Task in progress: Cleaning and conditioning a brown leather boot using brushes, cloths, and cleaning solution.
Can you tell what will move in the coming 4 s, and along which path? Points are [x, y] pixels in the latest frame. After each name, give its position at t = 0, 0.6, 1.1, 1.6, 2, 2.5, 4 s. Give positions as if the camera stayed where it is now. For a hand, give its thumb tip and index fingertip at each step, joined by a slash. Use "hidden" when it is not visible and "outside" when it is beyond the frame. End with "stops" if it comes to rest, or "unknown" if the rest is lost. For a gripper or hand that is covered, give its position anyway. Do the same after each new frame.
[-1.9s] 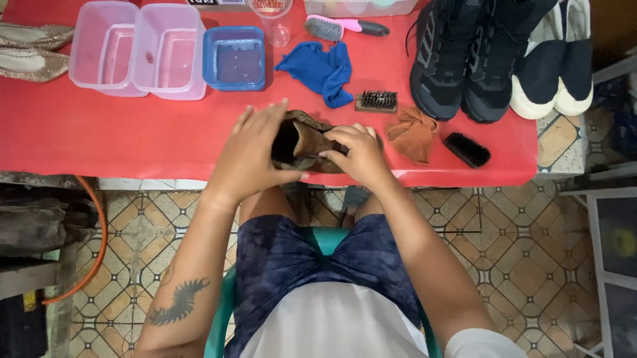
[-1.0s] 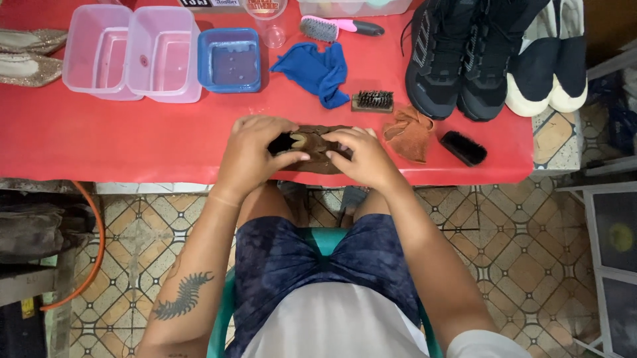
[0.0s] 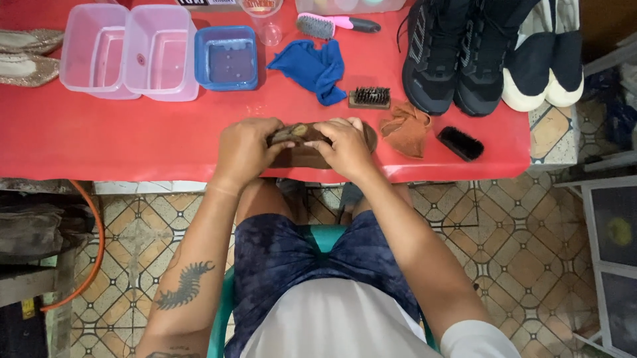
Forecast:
wooden bristle brush: [369, 97] [369, 97] [369, 97] [369, 97] [369, 97] [369, 97] [365, 44]
left hand: [288, 148]/[282, 131] [271, 138]/[261, 121] [274, 122]/[266, 121] [271, 129]/[264, 125] [260, 117]/[258, 127] [278, 119]/[270, 123] [276, 143]/[262, 126]
right hand: [311, 142]/[313, 129] [309, 141]/[316, 128] [310, 137]/[317, 129] [310, 134]/[317, 134] [309, 137]/[316, 126] [296, 123]/[303, 115] [370, 59]/[389, 37]

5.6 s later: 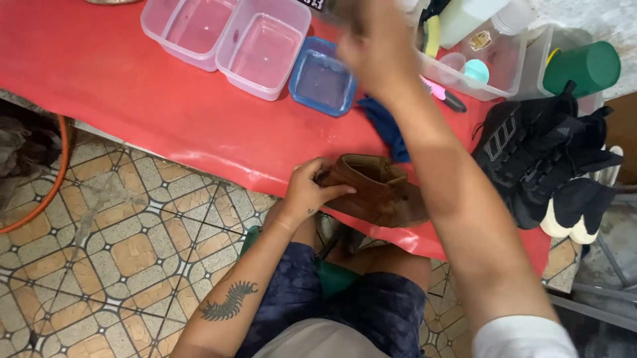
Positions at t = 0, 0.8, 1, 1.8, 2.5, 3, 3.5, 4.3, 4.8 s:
brown leather boot: [376, 193] [371, 191] [374, 194] [371, 198] [360, 202] [364, 204] [363, 189] [405, 200] [408, 201]
wooden bristle brush: hidden [355, 53] [404, 63] [477, 235] [448, 265] [439, 261] [442, 260] [454, 251] [456, 252]
left hand: [354, 188]/[341, 169] [352, 187]/[339, 169] [353, 186]/[341, 170] [346, 201]/[338, 190] [339, 198]/[325, 194] [342, 203]/[326, 197] [332, 203]/[324, 206] [392, 249]/[372, 215] [396, 255]/[379, 202]

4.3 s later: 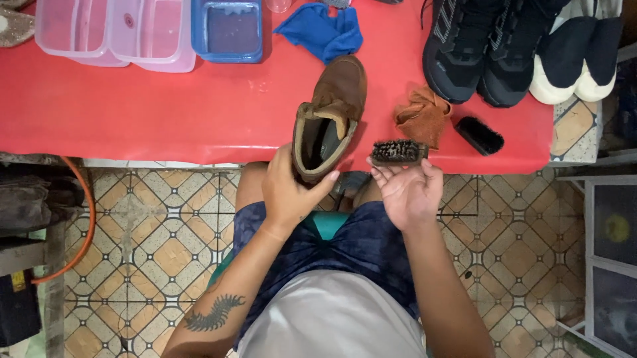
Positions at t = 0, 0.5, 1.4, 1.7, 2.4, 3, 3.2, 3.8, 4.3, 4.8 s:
wooden bristle brush: [399, 152] [398, 153] [348, 176] [343, 178] [340, 173] [349, 169] [383, 133] [403, 132] [320, 118] [314, 158]
left hand: [334, 172]/[303, 145] [338, 176]/[303, 128] [325, 168]/[305, 130] [325, 170]/[303, 129] [320, 172]/[303, 130] [324, 171]/[302, 130] [324, 170]/[303, 129] [324, 172]/[302, 130] [326, 176]/[300, 133] [322, 179]/[300, 134]
right hand: [429, 155]/[405, 167] [407, 162]/[405, 134] [331, 193]/[344, 156] [328, 197]/[342, 159] [333, 184]/[340, 157] [337, 199]/[337, 157] [355, 160]/[371, 124] [413, 133]/[417, 113] [310, 164]/[301, 119] [325, 185]/[299, 155]

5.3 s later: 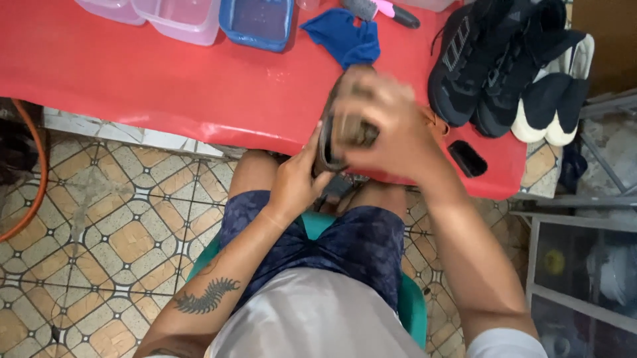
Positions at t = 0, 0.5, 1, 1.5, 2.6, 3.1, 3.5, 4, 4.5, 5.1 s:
brown leather boot: [338, 119] [346, 113] [345, 114] [345, 114] [345, 118] [347, 119] [349, 119] stops
wooden bristle brush: [350, 117] [345, 165] [342, 153] [342, 154] [364, 88] [366, 85] [367, 83] [360, 91] [367, 91] [383, 89]
right hand: [339, 151]/[333, 113] [357, 193]/[328, 163] [348, 185]/[324, 153] [346, 186]/[324, 149] [336, 118]/[351, 71] [349, 95]/[365, 65] [356, 92]/[366, 65] [357, 92]/[360, 66] [356, 104]/[367, 72] [374, 110]/[378, 72]

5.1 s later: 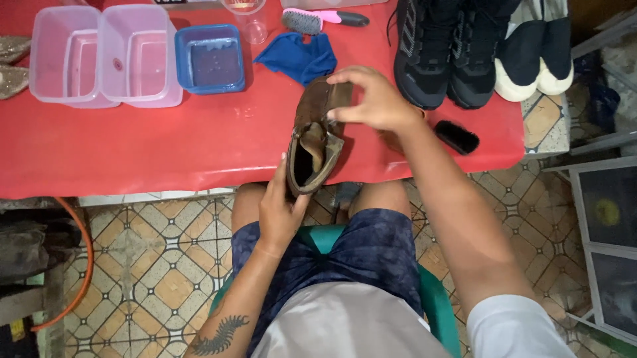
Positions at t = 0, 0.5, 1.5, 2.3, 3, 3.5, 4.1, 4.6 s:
brown leather boot: [317, 136] [317, 137] [317, 136] [310, 148] [312, 146] [312, 145] [310, 145] [312, 140]
wooden bristle brush: [339, 100] [337, 120] [353, 81] [361, 85] stops
blue cloth: [300, 57] [300, 57] [300, 57] [308, 101] [292, 125] [299, 122] [300, 111] [320, 119]
right hand: [334, 123]/[328, 87] [336, 131]/[327, 101] [346, 79]/[340, 62] [322, 111]/[315, 109] [279, 118]/[288, 131] [306, 124]/[294, 122] [320, 108]/[304, 95] [335, 148]/[319, 134]

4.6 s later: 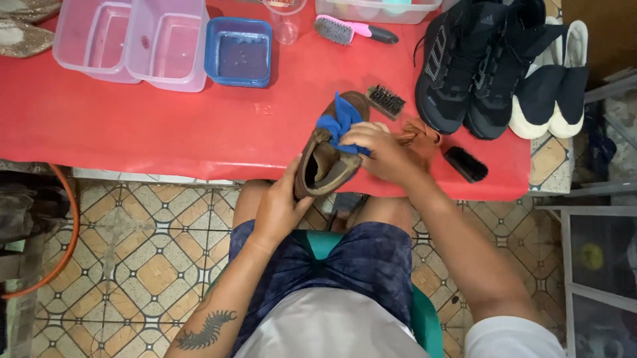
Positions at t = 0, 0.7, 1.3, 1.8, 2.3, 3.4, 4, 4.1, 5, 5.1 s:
brown leather boot: [331, 147] [332, 147] [329, 152] [328, 150] [333, 134] [334, 138] [332, 142] stops
blue cloth: [341, 127] [346, 135] [359, 118] [313, 159] [304, 167] [316, 178] [333, 178] [335, 183] [325, 144] [325, 144]
left hand: [313, 191]/[298, 154] [314, 190]/[298, 154] [312, 189]/[299, 152] [313, 190]/[299, 157] [305, 195]/[302, 182] [307, 189]/[300, 161] [312, 190]/[298, 153] stops
right hand: [351, 158]/[337, 142] [364, 155]/[350, 152] [378, 125]/[362, 112] [326, 141]/[302, 147] [331, 185]/[293, 153] [327, 209]/[309, 175] [341, 202]/[337, 168] [346, 198]/[342, 176] [324, 166]/[326, 157] [327, 160]/[325, 152]

